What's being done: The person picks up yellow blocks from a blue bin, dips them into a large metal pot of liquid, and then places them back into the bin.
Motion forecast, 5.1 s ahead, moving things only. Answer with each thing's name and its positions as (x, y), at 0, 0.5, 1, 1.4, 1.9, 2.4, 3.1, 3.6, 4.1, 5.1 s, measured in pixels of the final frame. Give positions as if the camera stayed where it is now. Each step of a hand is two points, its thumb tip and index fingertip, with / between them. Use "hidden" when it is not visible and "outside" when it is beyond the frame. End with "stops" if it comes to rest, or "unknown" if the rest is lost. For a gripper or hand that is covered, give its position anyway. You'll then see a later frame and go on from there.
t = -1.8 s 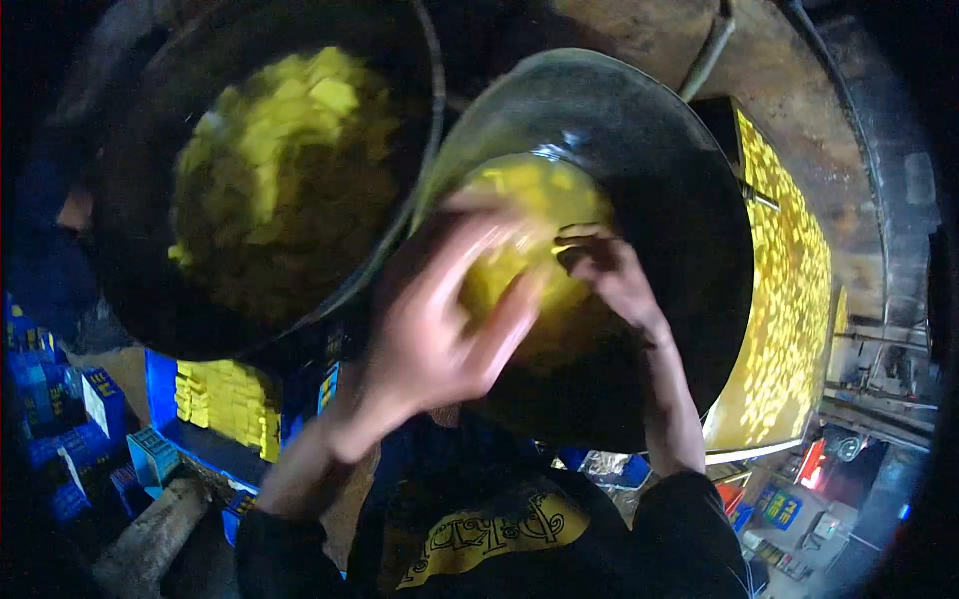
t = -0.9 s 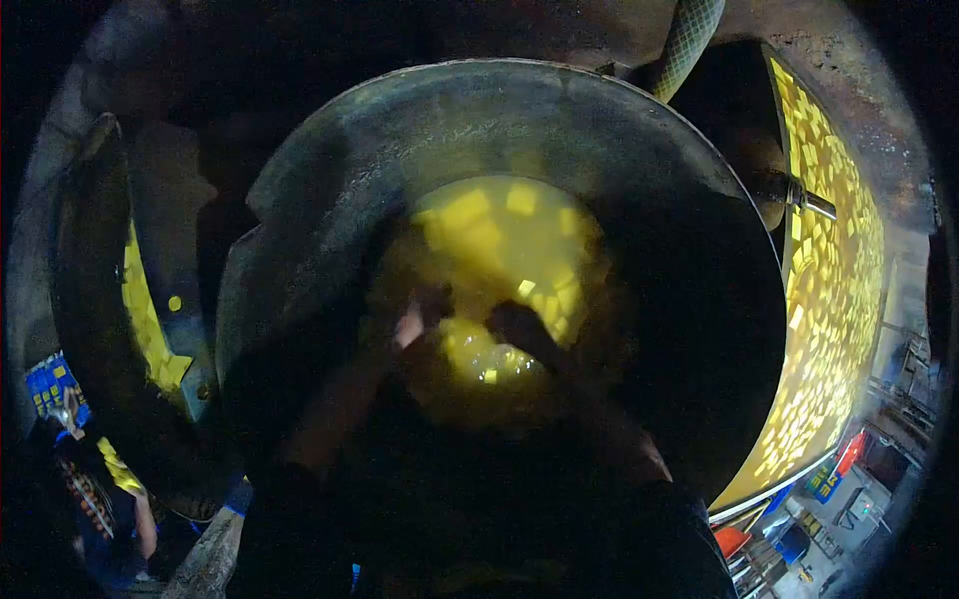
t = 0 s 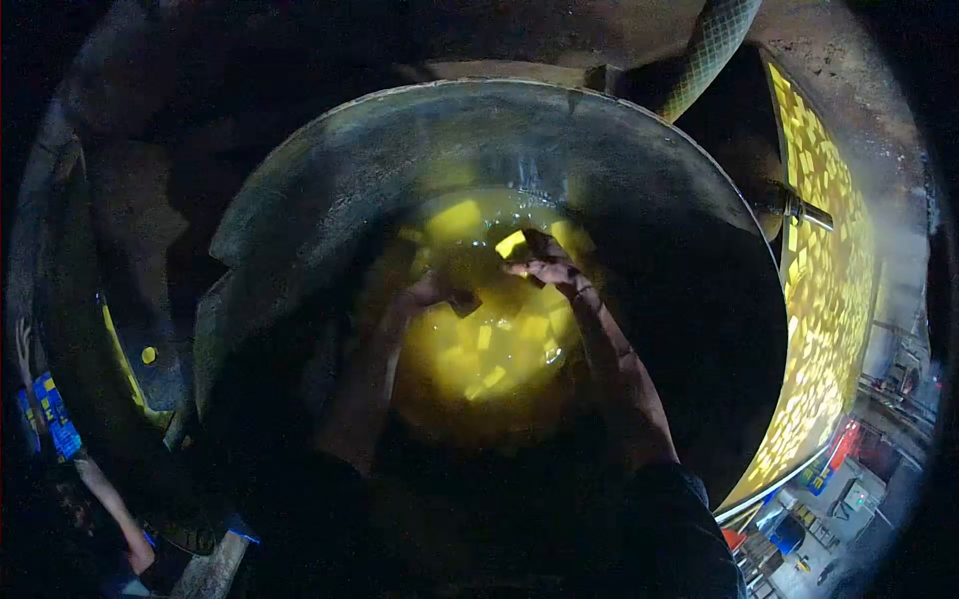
stack of yellow tofu blocks: (512, 246) (480, 298) (491, 301) (493, 303) (479, 324) (381, 296) outside (224, 565) (213, 510) hidden
left hand: (459, 293)/(453, 283) (478, 300)/(480, 289) (469, 294)/(488, 295) (458, 295)/(479, 290) (460, 313)/(476, 300) (306, 296)/(369, 233) outside/(156, 593) (218, 553)/(210, 537) (204, 506)/(205, 492) (209, 558)/(200, 548)
right hand: (507, 262)/(507, 243) (517, 315)/(511, 290) (514, 274)/(498, 265) (536, 285)/(518, 272) (474, 340)/(475, 307) (423, 261)/(420, 249) outside (226, 582)/(201, 557) (198, 511)/(206, 506) outside/(227, 585)

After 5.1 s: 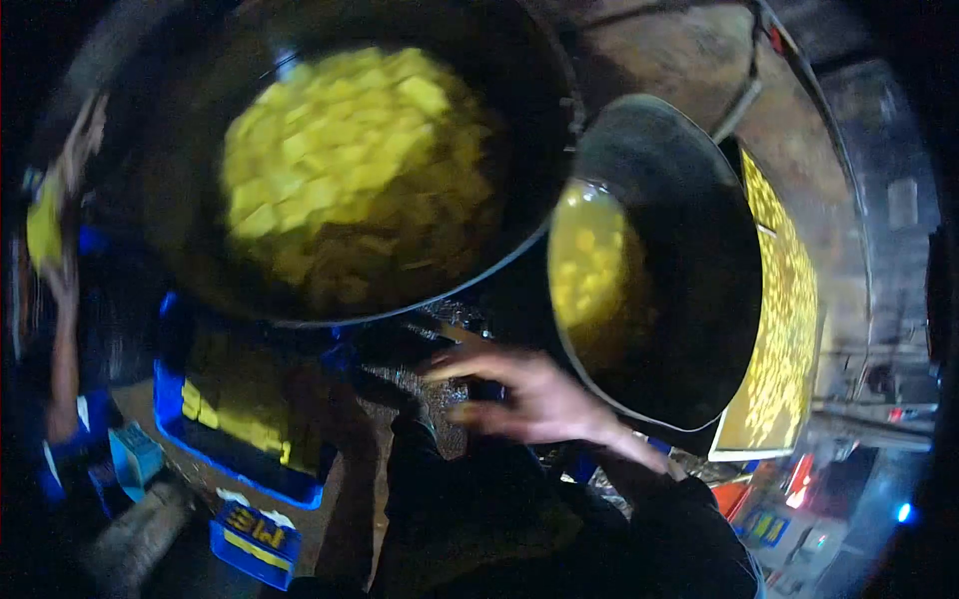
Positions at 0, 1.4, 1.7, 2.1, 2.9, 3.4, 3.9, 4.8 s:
stack of yellow tofu blocks: hidden hidden (553, 237) (590, 245) (601, 238) (596, 213) (611, 179) (315, 421)
left hand: (339, 376)/(318, 364) (555, 260)/(560, 249) (561, 239)/(556, 230) (571, 239)/(566, 234) (592, 228)/(599, 225) (593, 201)/(593, 198) (597, 162)/(610, 160) (276, 459)/(267, 370)
right hand: (461, 406)/(440, 364) (589, 232)/(593, 233) (580, 253)/(581, 240) (602, 241)/(600, 236) (603, 247)/(604, 232) (603, 239)/(604, 231) (561, 266)/(561, 251) (495, 427)/(471, 395)

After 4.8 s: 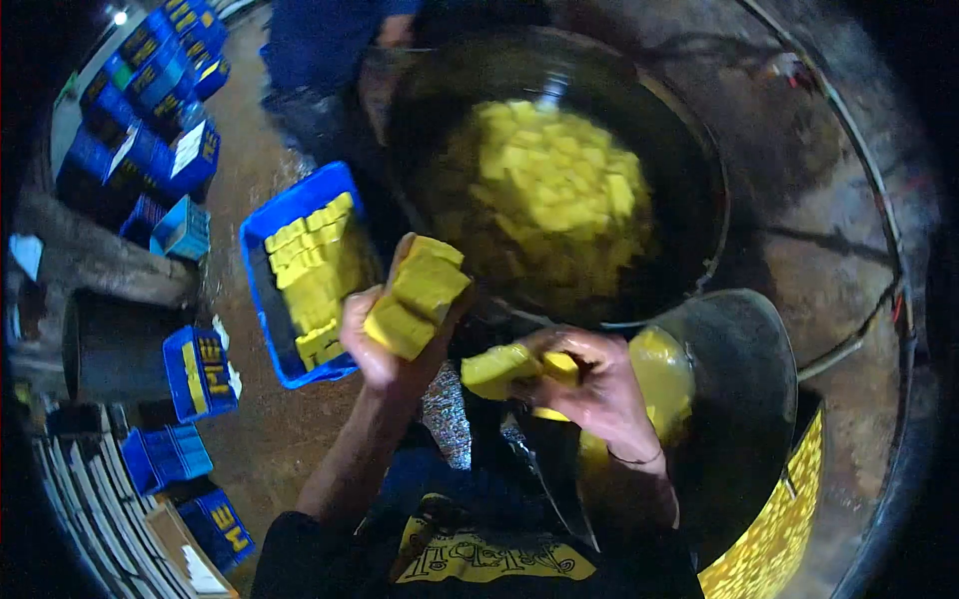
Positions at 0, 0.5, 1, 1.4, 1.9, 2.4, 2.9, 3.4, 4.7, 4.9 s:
stack of yellow tofu blocks: (415, 297) (292, 314) (282, 291) hidden hidden hidden hidden hidden hidden hidden
left hand: (373, 287)/(415, 246) (288, 297)/(311, 279) (319, 328)/(310, 322) (324, 340)/(317, 331) (508, 351)/(499, 324) (604, 385)/(613, 374) (567, 386)/(575, 382) (616, 369)/(624, 358) (639, 343)/(645, 350) (644, 366)/(643, 356)
right hand: (520, 389)/(527, 355) (276, 317)/(286, 273) (284, 282)/(285, 290) (301, 301)/(306, 297) (651, 402)/(658, 370) (594, 421)/(600, 413) (601, 411)/(604, 408) (646, 341)/(649, 345) (653, 355)/(670, 349) (654, 362)/(667, 352)

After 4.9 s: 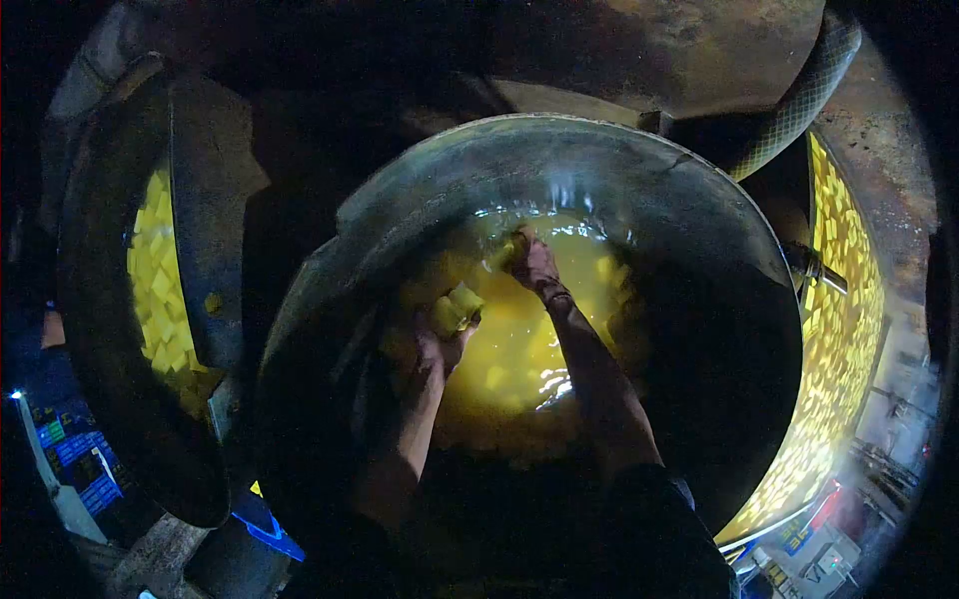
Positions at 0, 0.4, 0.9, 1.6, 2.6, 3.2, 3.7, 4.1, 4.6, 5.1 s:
stack of yellow tofu blocks: (456, 308) (457, 310) (462, 344) (177, 550) (196, 457) hidden hidden hidden hidden hidden
left hand: (468, 310)/(462, 292) (437, 302)/(454, 287) (374, 298)/(455, 269) (174, 559)/(166, 537) (238, 456)/(231, 451) (254, 446)/(245, 437) outside (426, 357)/(433, 339) (437, 345)/(439, 326) (460, 276)/(464, 262)
right hand: (505, 260)/(516, 229) (548, 265)/(545, 256) (467, 298)/(467, 274) outside/(185, 582) (193, 462)/(199, 453) (199, 488)/(198, 468) (449, 538)/(454, 506) (473, 409)/(476, 396) (490, 438)/(488, 433) (556, 321)/(555, 302)

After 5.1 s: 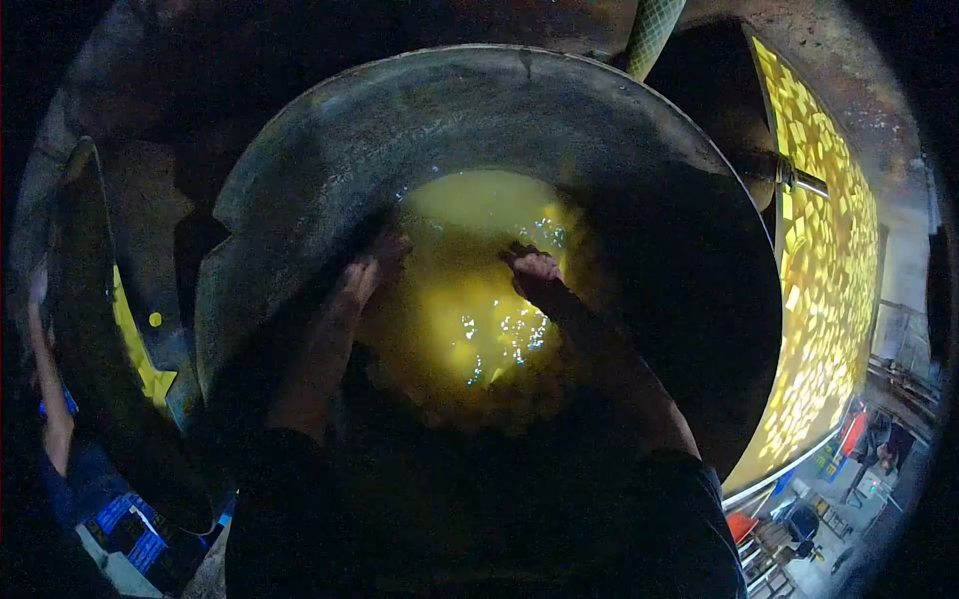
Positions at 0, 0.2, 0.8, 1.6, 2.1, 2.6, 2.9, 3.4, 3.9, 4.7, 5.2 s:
stack of yellow tofu blocks: hidden (422, 257) (485, 306) (455, 295) (367, 306) (187, 583) (212, 571) (231, 540) (252, 493) hidden hidden
left hand: (405, 252)/(407, 239) (423, 265)/(425, 241) (482, 293)/(483, 279) (432, 279)/(453, 269) (268, 293)/(339, 224) (187, 575)/(169, 566) (203, 560)/(193, 542) (219, 533)/(216, 521) (293, 503)/(292, 495) (243, 544)/(226, 541) (543, 390)/(551, 372)
right hand: (514, 278)/(510, 259) (518, 276)/(511, 258) (512, 302)/(503, 288) (565, 259)/(573, 252) (526, 288)/(533, 275) (284, 588)/(253, 565) (222, 591)/(210, 577) (227, 549)/(222, 529) (252, 503)/(246, 479) outside/(237, 574) (560, 365)/(557, 349)

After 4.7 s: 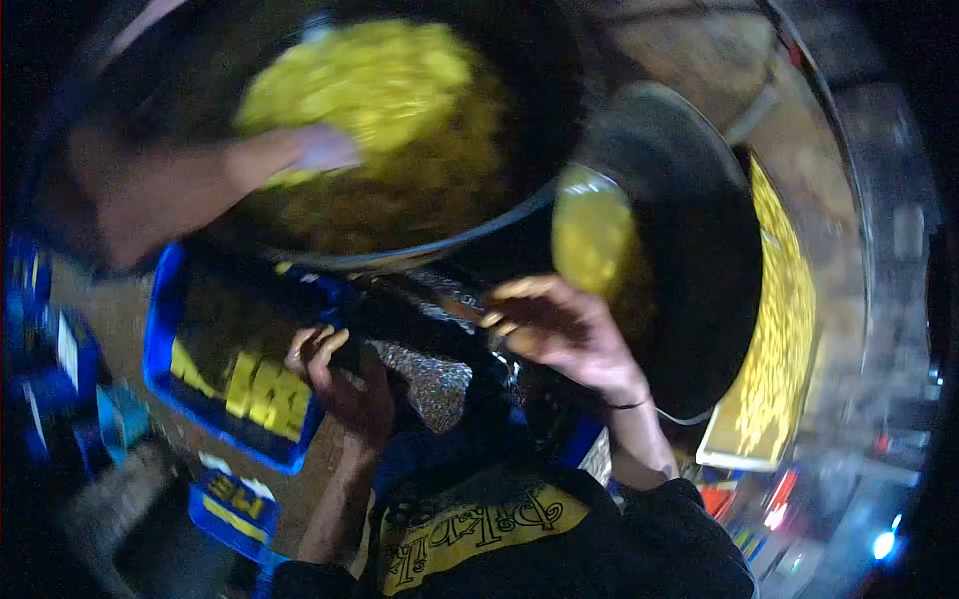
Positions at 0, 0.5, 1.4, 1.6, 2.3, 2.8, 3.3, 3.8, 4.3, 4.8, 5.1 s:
handful of yellow tofu blocks: hidden hidden (597, 314) hidden hidden hidden hidden hidden hidden (578, 273) (580, 261)
left hand: (365, 351)/(337, 339) (615, 317)/(623, 304) (597, 309)/(604, 302) unknown
right hand: (531, 343)/(511, 293) (619, 310)/(616, 301) (612, 269)/(605, 252) (609, 273)/(601, 259) (583, 271)/(586, 265) (612, 261)/(611, 250) (633, 256)/(625, 240) (624, 317)/(603, 283) (693, 211)/(686, 191) (615, 245)/(618, 242) (608, 239)/(609, 238)

